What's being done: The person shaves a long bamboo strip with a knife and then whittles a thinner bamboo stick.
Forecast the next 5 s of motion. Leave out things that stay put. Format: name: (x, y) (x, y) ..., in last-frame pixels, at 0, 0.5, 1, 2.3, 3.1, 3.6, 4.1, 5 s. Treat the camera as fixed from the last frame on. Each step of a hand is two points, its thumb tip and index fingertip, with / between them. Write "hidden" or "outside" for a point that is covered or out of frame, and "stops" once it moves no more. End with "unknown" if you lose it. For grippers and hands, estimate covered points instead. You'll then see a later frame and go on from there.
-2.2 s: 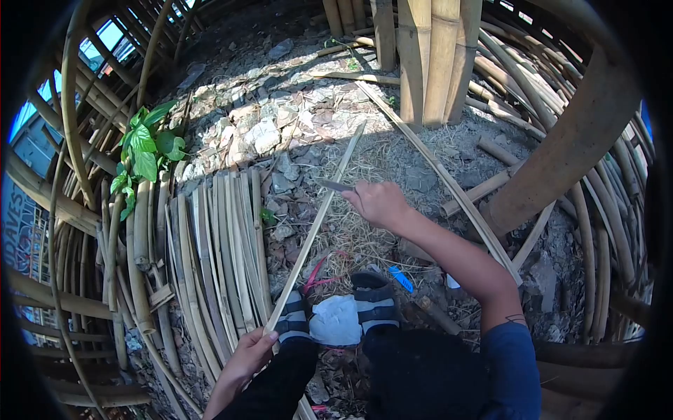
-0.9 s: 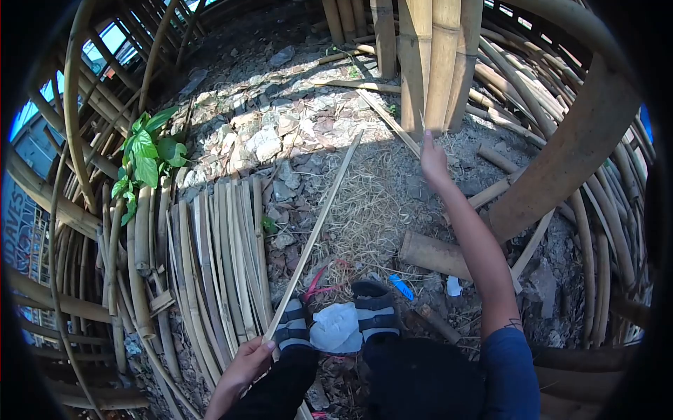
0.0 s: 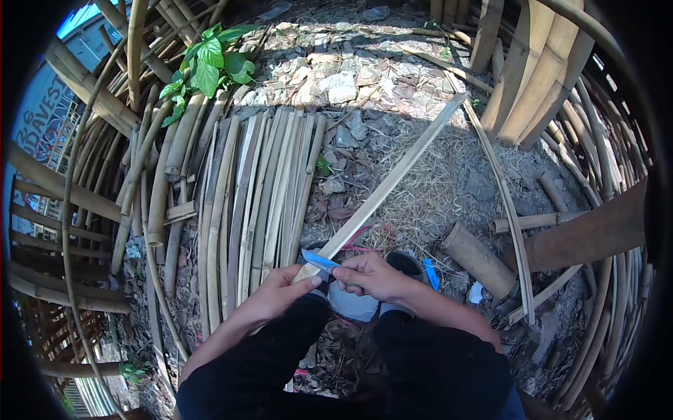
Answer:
long flat bamboo strip: (379, 193) (379, 196) (376, 194) (381, 196) (382, 195) (386, 194) (391, 197) (390, 200)
knife with green handle: (334, 270) (335, 269) (352, 250) (355, 252) (416, 188) (448, 164) (414, 203) (412, 204)
left hand: (320, 278)/(321, 284) (320, 279)/(319, 287) (317, 279)/(316, 286) (315, 281)/(315, 290) (312, 285)/(306, 296) (310, 285)/(301, 300) (311, 288)/(302, 302) (314, 290)/(304, 302)
right hand: (335, 268)/(341, 288) (336, 266)/(345, 288) (354, 250)/(360, 272) (356, 253)/(364, 272) (413, 187)/(419, 212) (445, 167)/(449, 191) (415, 201)/(421, 227) (415, 200)/(422, 223)

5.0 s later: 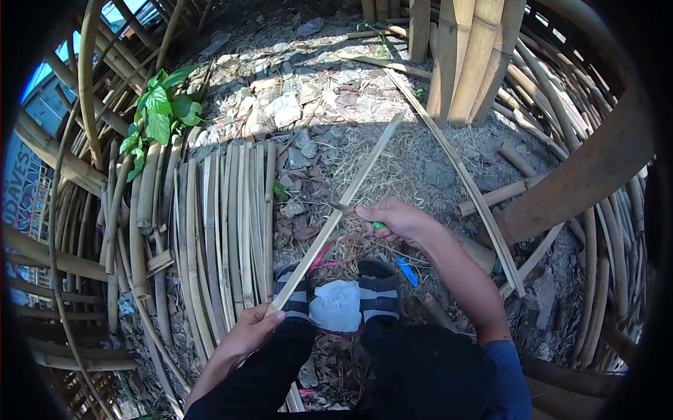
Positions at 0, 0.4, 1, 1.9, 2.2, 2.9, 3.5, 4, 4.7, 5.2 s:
long flat bamboo strip: (336, 214) (331, 216) (332, 222) (329, 212) (330, 221) (337, 210) (337, 212) (323, 195) (318, 205) (324, 203)
knife with green handle: (356, 213) (368, 191) (405, 145) (382, 154) (404, 141) (373, 194) (355, 218) (294, 289) (312, 260) (318, 260)
left hand: (283, 313)/(277, 326) (280, 313)/(272, 327) (280, 314)/(277, 328) (279, 311)/(280, 320) (279, 317)/(277, 328) (277, 315)/(273, 328) (282, 317)/(277, 319) (287, 302)/(276, 292) (284, 302)/(267, 305) (285, 303)/(266, 305)
right hand: (359, 209)/(372, 230) (368, 189)/(376, 210) (406, 143)/(410, 162) (379, 155)/(389, 172) (398, 146)/(402, 163) (376, 190)/(385, 207) (354, 216)/(365, 234) (294, 289)/(298, 302) (314, 260)/(320, 278) (318, 257)/(324, 273)

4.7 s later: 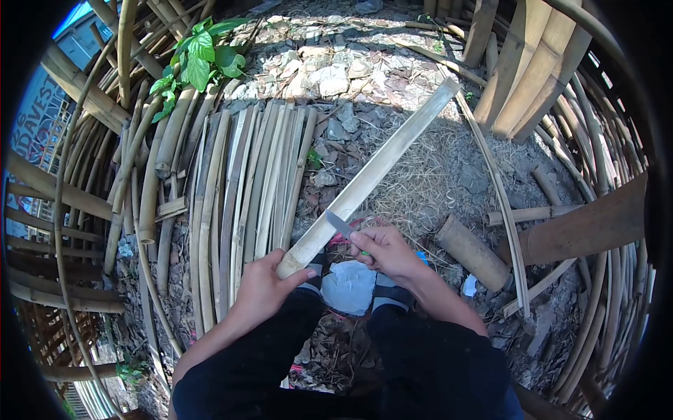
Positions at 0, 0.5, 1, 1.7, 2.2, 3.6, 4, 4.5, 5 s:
long flat bamboo strip: (368, 178) (375, 179) (381, 189) (375, 186) (372, 193) (380, 198) (383, 200) stops
knife with green handle: (350, 234) (355, 235) (354, 243) (368, 231) (423, 183) (430, 179) (446, 165) (458, 157) (510, 160)
left hand: (312, 273)/(290, 273) (313, 275)/(290, 273) (313, 282)/(292, 281) (310, 283)/(295, 281) (303, 286)/(291, 283) (306, 293)/(297, 295) (308, 294)/(297, 298) (304, 296)/(294, 300) (302, 300)/(295, 303)
right hand: (352, 234)/(354, 254) (357, 233)/(358, 250) (357, 239)/(361, 259) (370, 229)/(372, 247) (419, 185)/(416, 205) (431, 180)/(432, 200) (448, 161)/(451, 180) (457, 155)/(459, 173) (509, 160)/(503, 173)

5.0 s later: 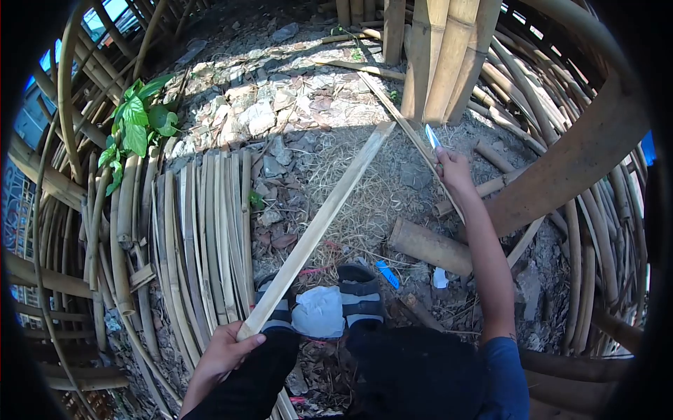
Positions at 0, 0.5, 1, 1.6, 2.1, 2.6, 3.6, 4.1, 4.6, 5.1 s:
long flat bamboo strip: (317, 228) (314, 221) (299, 209) (294, 207) (301, 209) (300, 212) (301, 214) (311, 216) stops
knife with green handle: (439, 148) (306, 263) (293, 253) (294, 254) (302, 248) (290, 276) (297, 270) (317, 240) (303, 266) (302, 267)
left hand: (264, 338)/(260, 342) (268, 322)/(263, 328) (265, 308)/(265, 318) (263, 306)/(263, 317) (264, 314)/(263, 325) (264, 313)/(263, 325) (264, 312)/(262, 326) (266, 317)/(260, 331) stops
right hand: (438, 148)/(435, 163) (307, 253)/(308, 270) (294, 252)/(303, 271) (293, 254)/(301, 271) (302, 244)/(312, 264) (289, 274)/(303, 291) (297, 266)/(306, 280) (319, 238)/(327, 257) (306, 255)/(317, 275) (303, 266)/(315, 285)

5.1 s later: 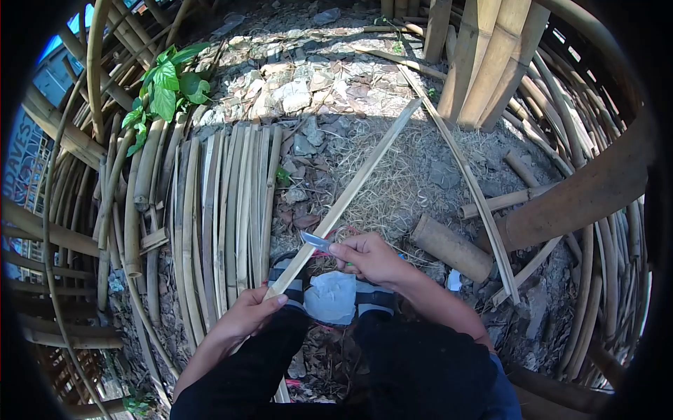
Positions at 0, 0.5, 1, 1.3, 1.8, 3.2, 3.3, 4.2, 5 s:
long flat bamboo strip: (344, 199) (346, 202) (345, 201) (343, 203) hidden (348, 205) (348, 205) (352, 209) (348, 213)
knife with green handle: (330, 248) (375, 192) (355, 215) (370, 200) (367, 214) (406, 166) (410, 161) (417, 163) (433, 143)
right hand: (331, 247)/(341, 268) (378, 190)/(380, 213) (358, 213)/(364, 236) (370, 196)/(375, 218) (372, 207)/(382, 228) (404, 165)/(412, 184) (412, 156)/(418, 177) (418, 160)/(426, 181) (433, 140)/(436, 159)

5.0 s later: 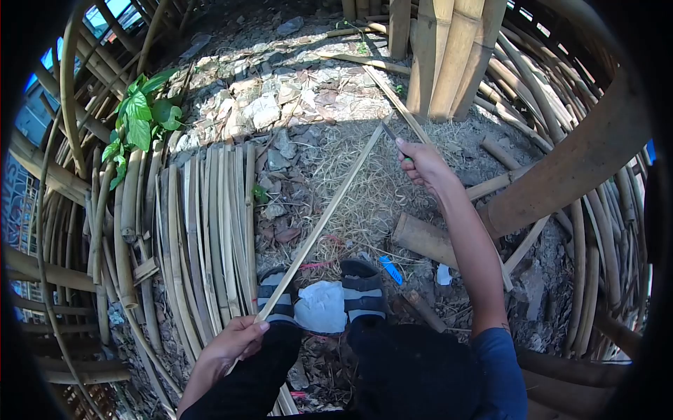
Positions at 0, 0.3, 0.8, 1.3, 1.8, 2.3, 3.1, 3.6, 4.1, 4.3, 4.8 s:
long flat bamboo strip: (320, 225) (326, 215) (319, 223) (317, 208) (317, 209) (309, 214) (323, 192) (319, 206) (314, 207) stops
knife with green handle: (397, 142) (392, 144) (394, 147) (420, 137) (387, 159) (378, 179) (284, 285) (292, 281) (285, 287) (288, 282) (300, 261)
left hand: (267, 323)/(259, 336) (265, 321)/(256, 335) (267, 317)/(258, 332) (262, 317)/(254, 334) (263, 317)/(256, 333) (268, 313)/(263, 323) (278, 291)/(268, 277) (280, 299)/(275, 291) (277, 295)/(269, 293) (276, 295)/(267, 295) (273, 295)/(263, 298)
right hand: (397, 139)/(403, 158) (393, 137)/(399, 156) (397, 141)/(397, 160) (409, 144)/(400, 151) (382, 162)/(372, 169) (376, 177)/(372, 188) (283, 287)/(287, 297) (293, 281)/(302, 300) (286, 286)/(299, 307) (289, 280)/(300, 303) (302, 260)/(309, 284)

